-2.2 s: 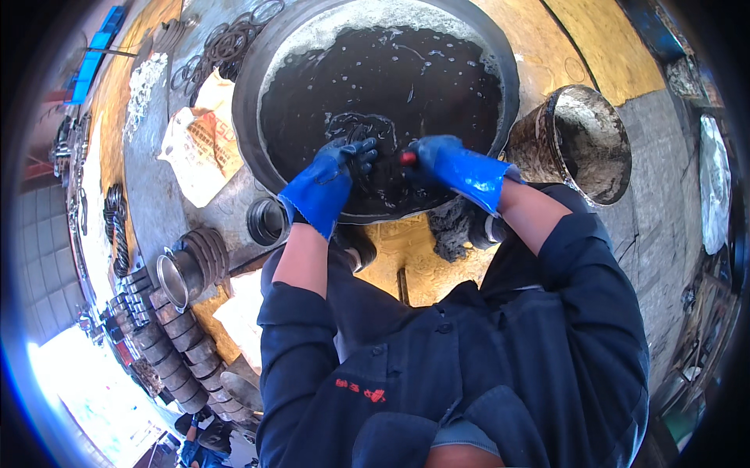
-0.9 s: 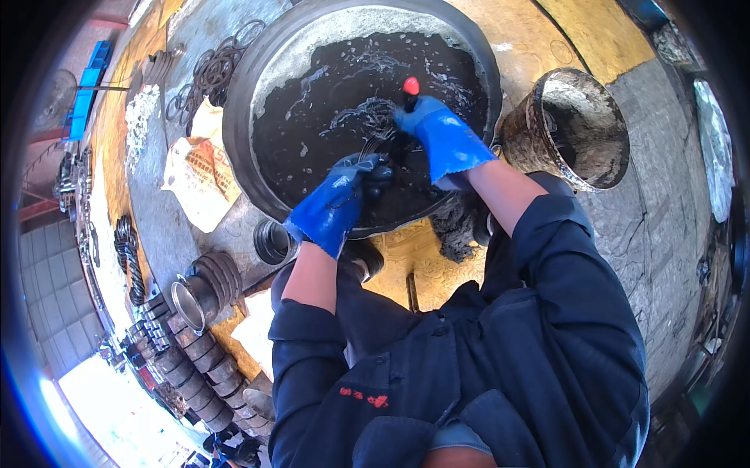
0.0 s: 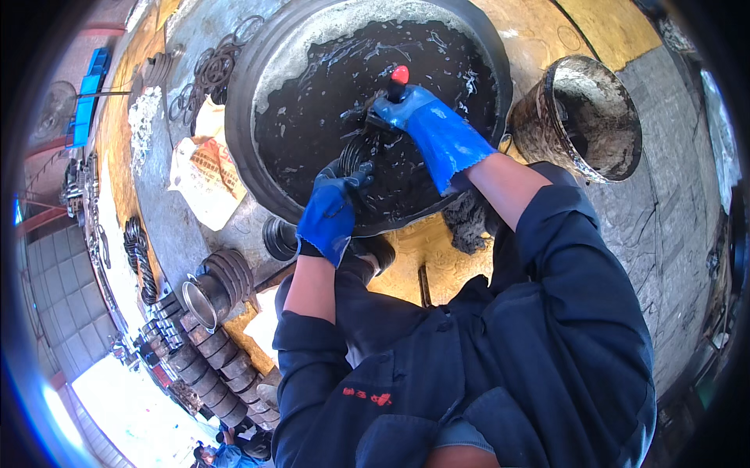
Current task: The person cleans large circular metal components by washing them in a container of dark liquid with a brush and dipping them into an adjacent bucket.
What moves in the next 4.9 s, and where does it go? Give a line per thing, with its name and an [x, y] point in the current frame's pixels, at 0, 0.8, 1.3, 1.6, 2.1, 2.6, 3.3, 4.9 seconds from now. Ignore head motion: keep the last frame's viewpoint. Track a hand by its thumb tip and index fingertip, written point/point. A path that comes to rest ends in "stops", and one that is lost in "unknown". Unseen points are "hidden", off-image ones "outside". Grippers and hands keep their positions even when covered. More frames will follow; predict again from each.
black brush with red-tipped handle: [389, 102] [414, 84] [366, 118] [386, 102] [376, 110] [421, 75] [377, 108] [354, 129]
bundle of dark metal rings: [367, 153] [388, 138] [359, 168] [365, 150] [362, 162] [380, 122] [358, 156] [348, 171]
left hand: [364, 176]/[369, 163] [385, 155]/[391, 147] [361, 176]/[366, 160] [362, 168]/[365, 155] [368, 171]/[373, 156] [386, 152]/[389, 143] [356, 177]/[360, 163] [359, 180]/[359, 162]
right hand: [371, 107]/[377, 107] [397, 89]/[411, 88] [354, 126]/[353, 128] [371, 108]/[380, 107] [364, 112]/[371, 112] [405, 74]/[415, 75] [363, 115]/[373, 114] [340, 138]/[344, 140]

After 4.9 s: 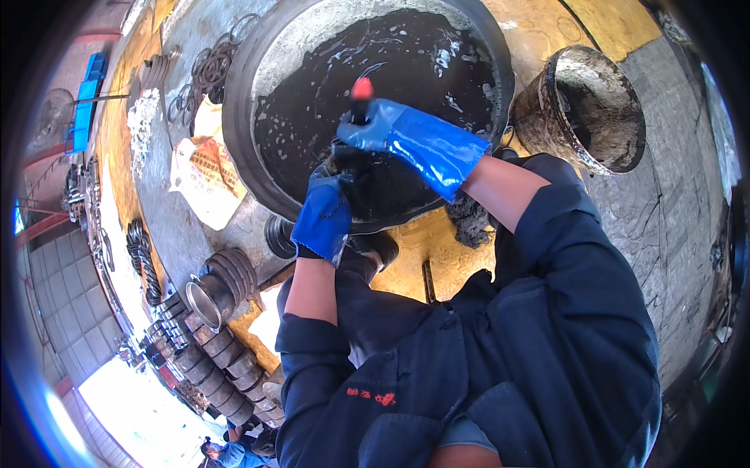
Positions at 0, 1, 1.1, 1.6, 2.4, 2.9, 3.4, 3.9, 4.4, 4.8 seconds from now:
black brush with red-tipped handle: [356, 122] [411, 75] [428, 62] [357, 116] [401, 94] [408, 72] [388, 89] [394, 95] [428, 62] [350, 122]
bundle of dark metal rings: [350, 165] [385, 132] [387, 111] [350, 164] [377, 141] [373, 135] [365, 144] [367, 142] [375, 122] [346, 170]
left hand: [362, 174]/[362, 156] [387, 151]/[390, 139] [392, 151]/[393, 137] [353, 170]/[359, 152] [373, 160]/[378, 154] [362, 155]/[373, 153] [359, 161]/[361, 147] [365, 160]/[372, 153] [372, 150]/[382, 147] [351, 163]/[357, 152]
right hand: [342, 131]/[346, 133] [396, 77]/[408, 77] [411, 62]/[423, 66] [344, 124]/[353, 124] [391, 98]/[406, 90] [387, 69]/[398, 74] [376, 92]/[386, 91] [379, 102]/[391, 99] [405, 66]/[412, 67] [336, 135]/[341, 133]

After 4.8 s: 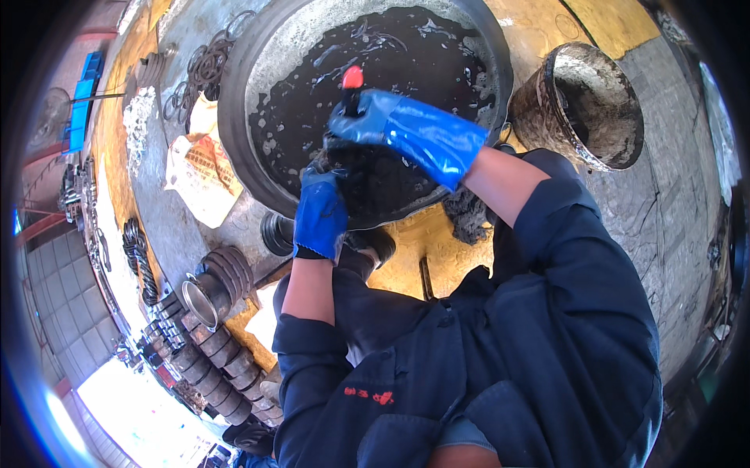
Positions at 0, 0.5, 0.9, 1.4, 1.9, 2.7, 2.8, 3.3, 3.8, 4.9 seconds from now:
black brush with red-tipped handle: [348, 117] [347, 116] [394, 81] [388, 75] [371, 87] [401, 63] [435, 55] [374, 91] stops
bundle of dark metal rings: [345, 165] [344, 162] [371, 136] [371, 136] [356, 141] [357, 120] [388, 109] [358, 139] [364, 136] [357, 139]
left hand: [349, 158]/[356, 147] [349, 167]/[354, 150] [371, 157]/[377, 152] [355, 151]/[366, 140] [349, 158]/[353, 144] [364, 154]/[367, 147] [383, 134]/[391, 130] [349, 155]/[355, 142] [354, 160]/[360, 145] [350, 158]/[354, 143]
right hand: [334, 130]/[340, 128] [335, 125]/[341, 125] [380, 87]/[393, 83] [373, 71]/[372, 76] [350, 94]/[354, 95] [387, 64]/[397, 68] [417, 46]/[421, 50] [358, 96]/[362, 97] [369, 96]/[381, 92] [367, 95]/[374, 94]

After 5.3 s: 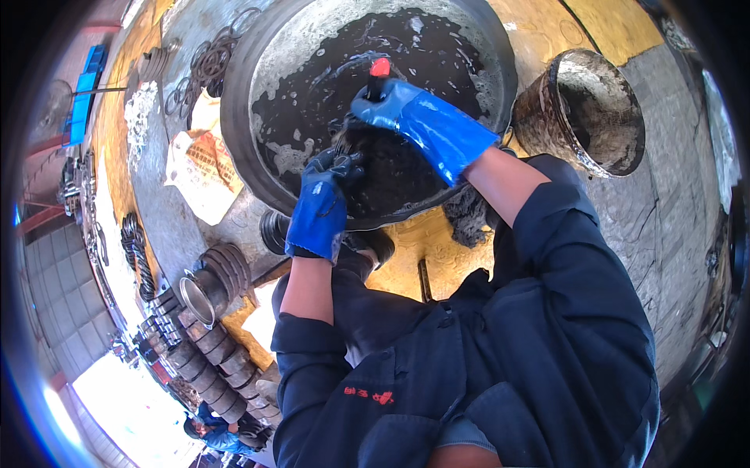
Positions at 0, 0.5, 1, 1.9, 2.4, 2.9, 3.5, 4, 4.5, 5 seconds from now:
black brush with red-tipped handle: [369, 101] [423, 64] [358, 115] [412, 77] [377, 91] [365, 102] [414, 75] [366, 97] [353, 105] [406, 81]
bundle of dark metal rings: [354, 145] [370, 115] [350, 160] [379, 131] [363, 146] [355, 155] [382, 128] [355, 151] [349, 155] [375, 139]
left hand: [349, 160]/[353, 146] [377, 142]/[381, 132] [352, 160]/[362, 147] [372, 151]/[378, 146] [359, 155]/[367, 146] [357, 157]/[361, 145] [376, 150]/[380, 143] [354, 155]/[363, 145] [351, 161]/[356, 143] [373, 159]/[380, 154]
right hand: [354, 108]/[359, 106] [406, 64]/[419, 66] [346, 118]/[350, 118] [398, 80]/[407, 78] [373, 89]/[371, 89] [352, 107]/[350, 112] [397, 72]/[406, 75] [357, 96]/[358, 99] [342, 111]/[343, 112] [388, 83]/[403, 81]

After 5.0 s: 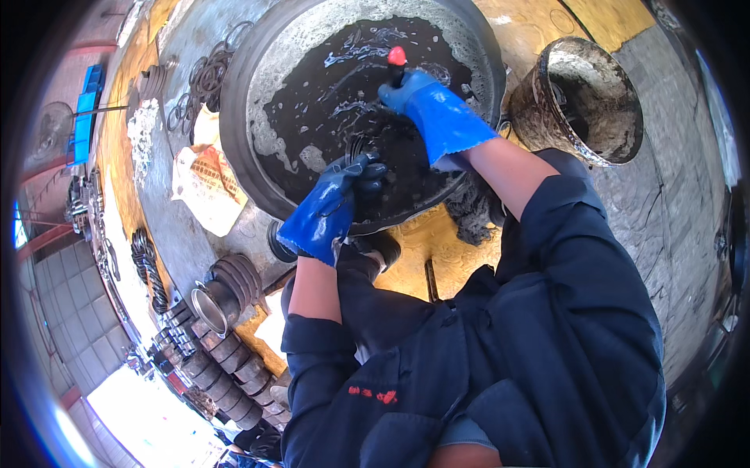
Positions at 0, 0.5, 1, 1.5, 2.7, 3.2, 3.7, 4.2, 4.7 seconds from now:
black brush with red-tipped handle: [395, 85] [383, 81] [364, 94] [390, 93] [350, 119] [401, 72] [352, 111] [383, 96] [359, 113]
bundle of dark metal rings: [368, 145] [361, 144] [353, 148] [366, 143] [346, 164] [369, 135] [351, 161] [341, 136] [327, 133]
left hand: [367, 165]/[375, 159] [347, 156]/[358, 150] [349, 163]/[352, 153] [359, 162]/[365, 156] [347, 165]/[353, 148] [363, 151]/[368, 144] [351, 173]/[357, 162] [332, 150]/[336, 141] [312, 133]/[321, 120]
right hand: [376, 89]/[393, 85] [368, 78]/[374, 82] [345, 99]/[349, 99] [374, 97]/[391, 91] [334, 127]/[345, 121] [386, 70]/[398, 73] [346, 113]/[347, 114] [375, 104]/[386, 94] [341, 122]/[344, 105]

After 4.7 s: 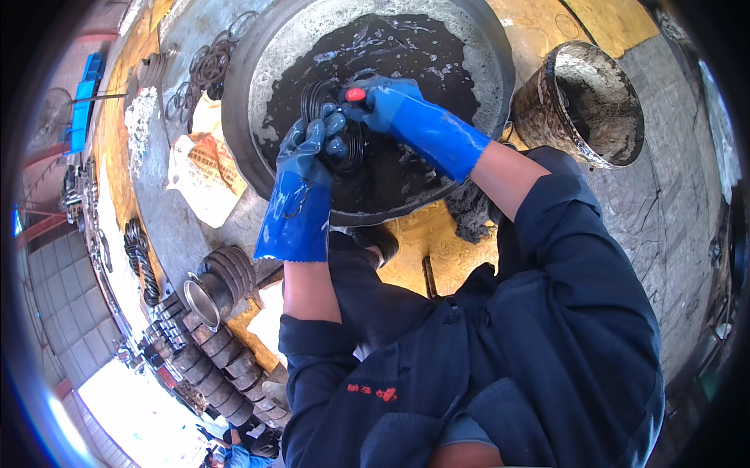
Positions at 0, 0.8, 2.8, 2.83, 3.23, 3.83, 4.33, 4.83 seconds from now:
black brush with red-tipped handle: [364, 105] [364, 124] [363, 116] [363, 113] [405, 98] [357, 114] [363, 111] [407, 79]
bundle of dark metal rings: [333, 123] [332, 125] [359, 157] [357, 158] [385, 138] [357, 154] [358, 152] [381, 123]
left hand: [318, 122]/[327, 109] [320, 129]/[330, 118] [334, 121]/[358, 131] [335, 122]/[359, 132] [377, 134]/[386, 138] [324, 127]/[359, 127] [344, 126]/[364, 129] [375, 136]/[380, 131]
right hand: [347, 113]/[349, 97] [355, 138]/[358, 132] [361, 131]/[366, 131] [360, 124]/[366, 123] [393, 99]/[405, 90] [349, 121]/[352, 119] [353, 122]/[358, 122] [396, 82]/[410, 78]

